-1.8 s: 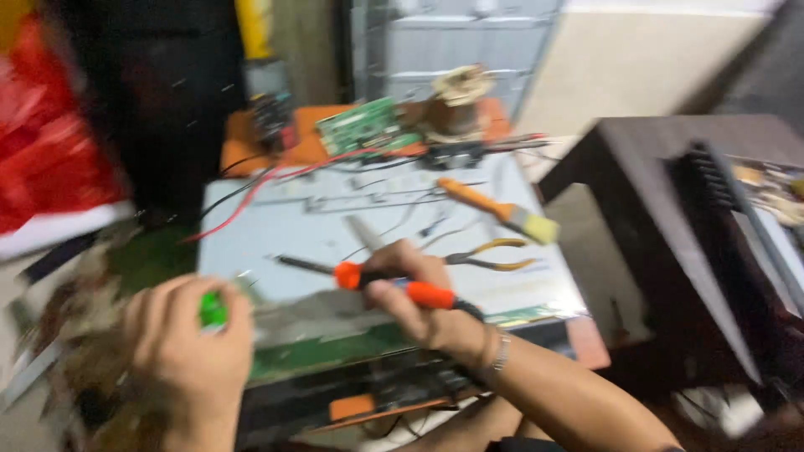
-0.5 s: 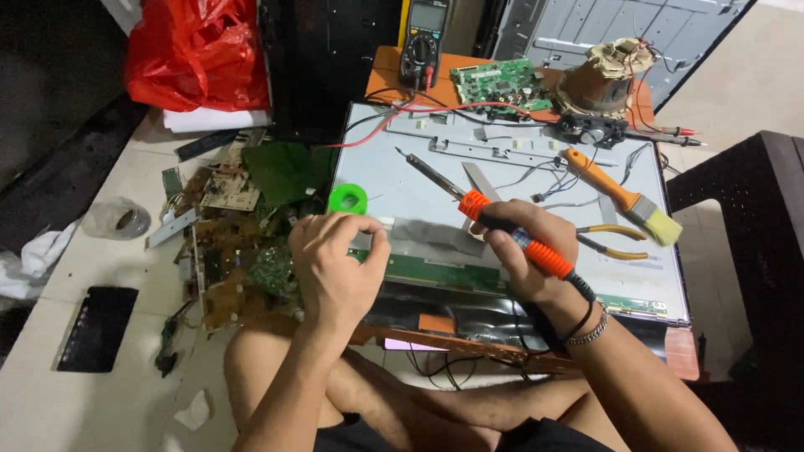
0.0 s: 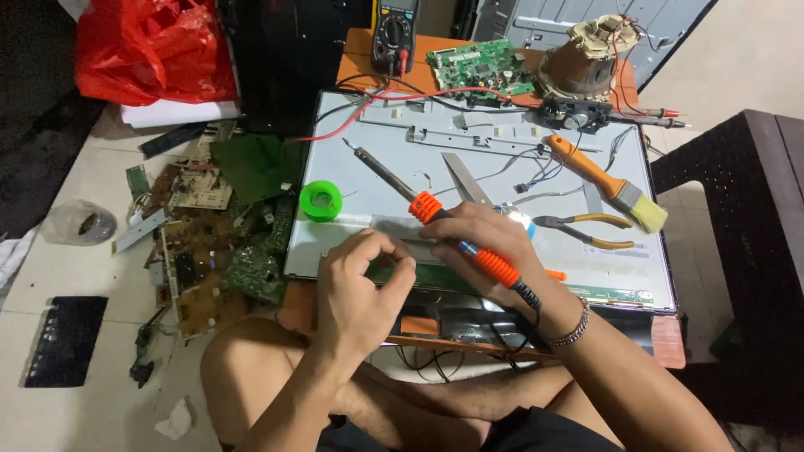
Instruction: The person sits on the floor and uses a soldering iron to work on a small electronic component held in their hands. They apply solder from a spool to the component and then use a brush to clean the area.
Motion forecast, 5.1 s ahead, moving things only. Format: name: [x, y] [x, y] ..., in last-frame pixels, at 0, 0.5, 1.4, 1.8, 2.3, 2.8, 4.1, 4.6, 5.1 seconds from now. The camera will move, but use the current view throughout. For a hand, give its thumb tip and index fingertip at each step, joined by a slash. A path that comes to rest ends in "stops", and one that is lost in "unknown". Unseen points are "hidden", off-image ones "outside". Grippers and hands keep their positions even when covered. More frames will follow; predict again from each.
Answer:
orange soldering iron: [440, 217] [438, 218] [439, 214] [441, 212] [445, 213] [457, 213] [456, 216] [457, 218] [452, 229]
left hand: [403, 259]/[402, 266] [416, 257]/[411, 254] [401, 252]/[399, 255] [401, 250]/[401, 256] [343, 247]/[343, 250] [337, 210]/[334, 208] [340, 193]/[342, 193] [345, 192]/[345, 195] [348, 192]/[343, 198]
right hand: [433, 253]/[422, 239] [437, 244]/[429, 236] [448, 238]/[428, 227] [429, 230]/[419, 221] [442, 255]/[428, 237] [466, 240]/[454, 213] [471, 229]/[467, 211] [476, 230]/[469, 214] [471, 239]/[466, 226]

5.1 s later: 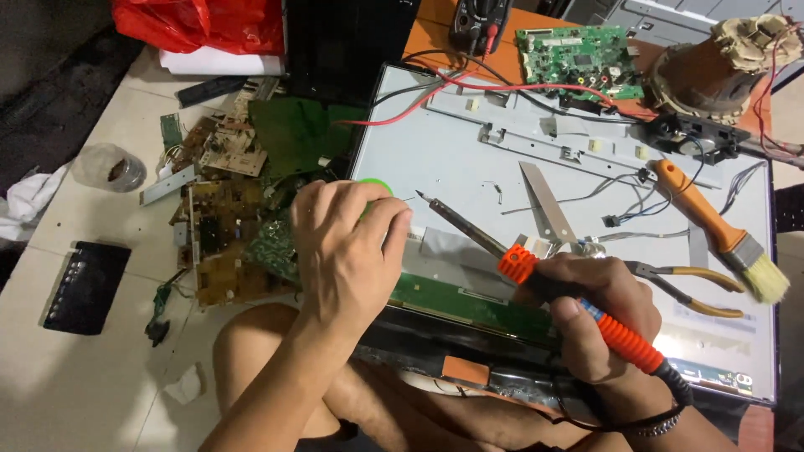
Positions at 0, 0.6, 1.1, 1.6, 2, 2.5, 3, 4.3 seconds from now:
right hand: [563, 298]/[551, 272] [558, 299]/[545, 276] [560, 299]/[546, 276] [554, 300]/[538, 274] [553, 298]/[537, 273] stops

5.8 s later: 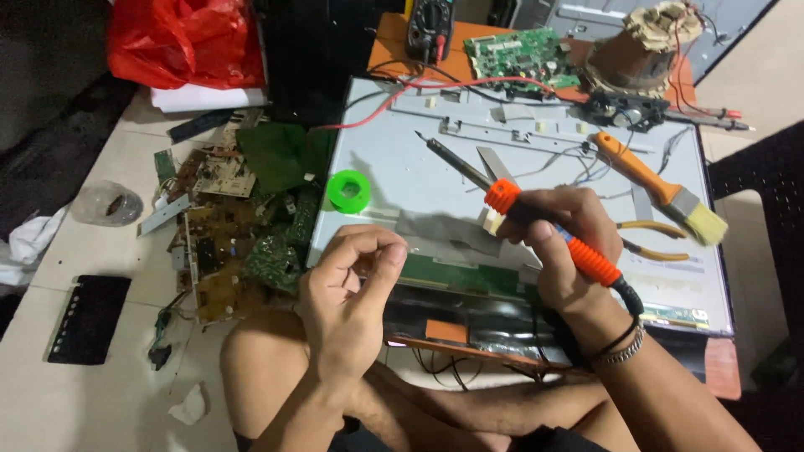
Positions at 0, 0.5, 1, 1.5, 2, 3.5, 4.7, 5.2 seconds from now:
orange soldering iron: [519, 210] [484, 226] [411, 225] [201, 256] [242, 239] [207, 279] stops
left hand: [397, 249]/[403, 250] [357, 249]/[364, 247] [302, 332]/[324, 325] [143, 376]/[156, 359] [156, 379]/[186, 351] [165, 318]/[213, 305] [424, 245]/[428, 242] [417, 237]/[416, 235]
right hand: [538, 221]/[532, 204] [471, 253]/[465, 229] [409, 275]/[375, 234] [190, 317]/[134, 275] [247, 304]/[180, 266] [454, 376]/[438, 328] [503, 193]/[508, 161] [498, 180]/[497, 172]

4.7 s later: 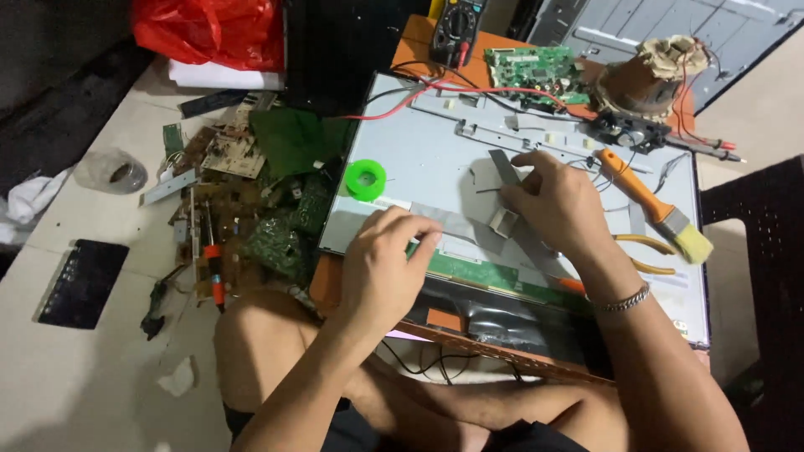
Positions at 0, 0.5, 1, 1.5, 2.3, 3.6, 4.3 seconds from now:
metal cutter blade: [505, 169] [501, 174] [513, 177] [498, 184] [503, 181] [491, 179] [514, 155]
left hand: [434, 234]/[437, 232] [429, 226]/[428, 224] [479, 194]/[479, 198] [485, 204]/[483, 202] [483, 203]/[483, 203] [459, 193]/[460, 199] [425, 223]/[425, 222]
right hand: [509, 195]/[516, 166] [507, 181]/[507, 173] [511, 203]/[508, 206] [500, 202]/[502, 203] [498, 202]/[498, 201] [495, 198]/[497, 193] [519, 179]/[526, 179]

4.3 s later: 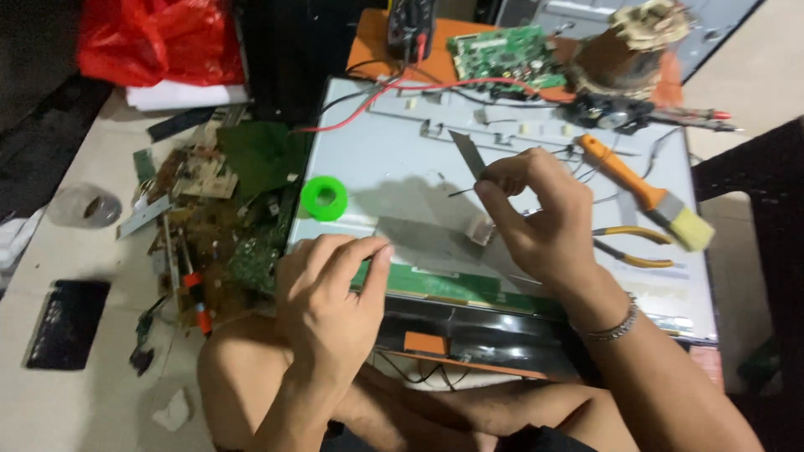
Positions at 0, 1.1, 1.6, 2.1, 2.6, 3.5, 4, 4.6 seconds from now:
metal cutter blade: [472, 159] [397, 247] [397, 246] [396, 251] [396, 261] [396, 252] [426, 221] [458, 223]
left hand: [383, 244]/[383, 243] [364, 271]/[362, 279] [362, 272]/[361, 281] [360, 270]/[361, 281] [366, 269]/[367, 281] [369, 268]/[368, 279] [354, 259]/[354, 259] [392, 264]/[398, 262]
right hand: [484, 183]/[490, 184] [413, 262]/[407, 252] [412, 263]/[415, 257] [412, 258]/[417, 253] [416, 267]/[410, 255] [416, 262]/[416, 258] [446, 230]/[451, 226] [469, 237]/[474, 235]

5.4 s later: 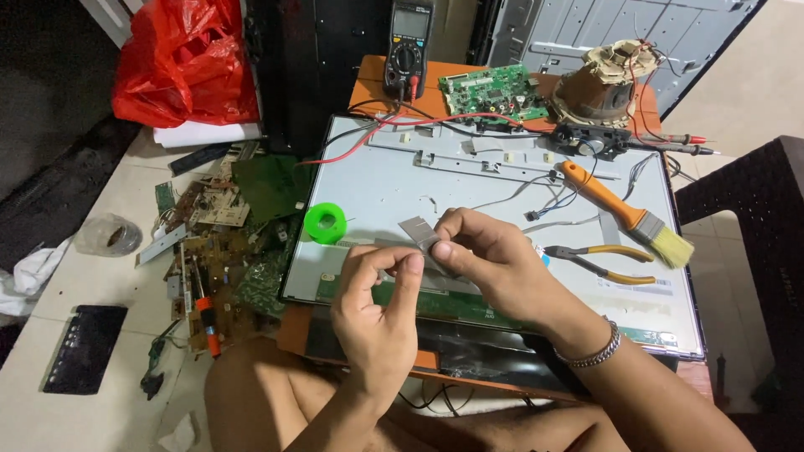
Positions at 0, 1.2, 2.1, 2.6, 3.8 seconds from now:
metal cutter blade: [425, 239] [438, 204] [443, 222] [439, 231] [442, 225]
left hand: [414, 259]/[416, 258] [431, 237]/[431, 240] [403, 231]/[405, 236] stops
right hand: [438, 246]/[441, 257] [453, 214]/[453, 220] [457, 231]/[452, 225] [453, 241]/[439, 233] [464, 236]/[443, 218]

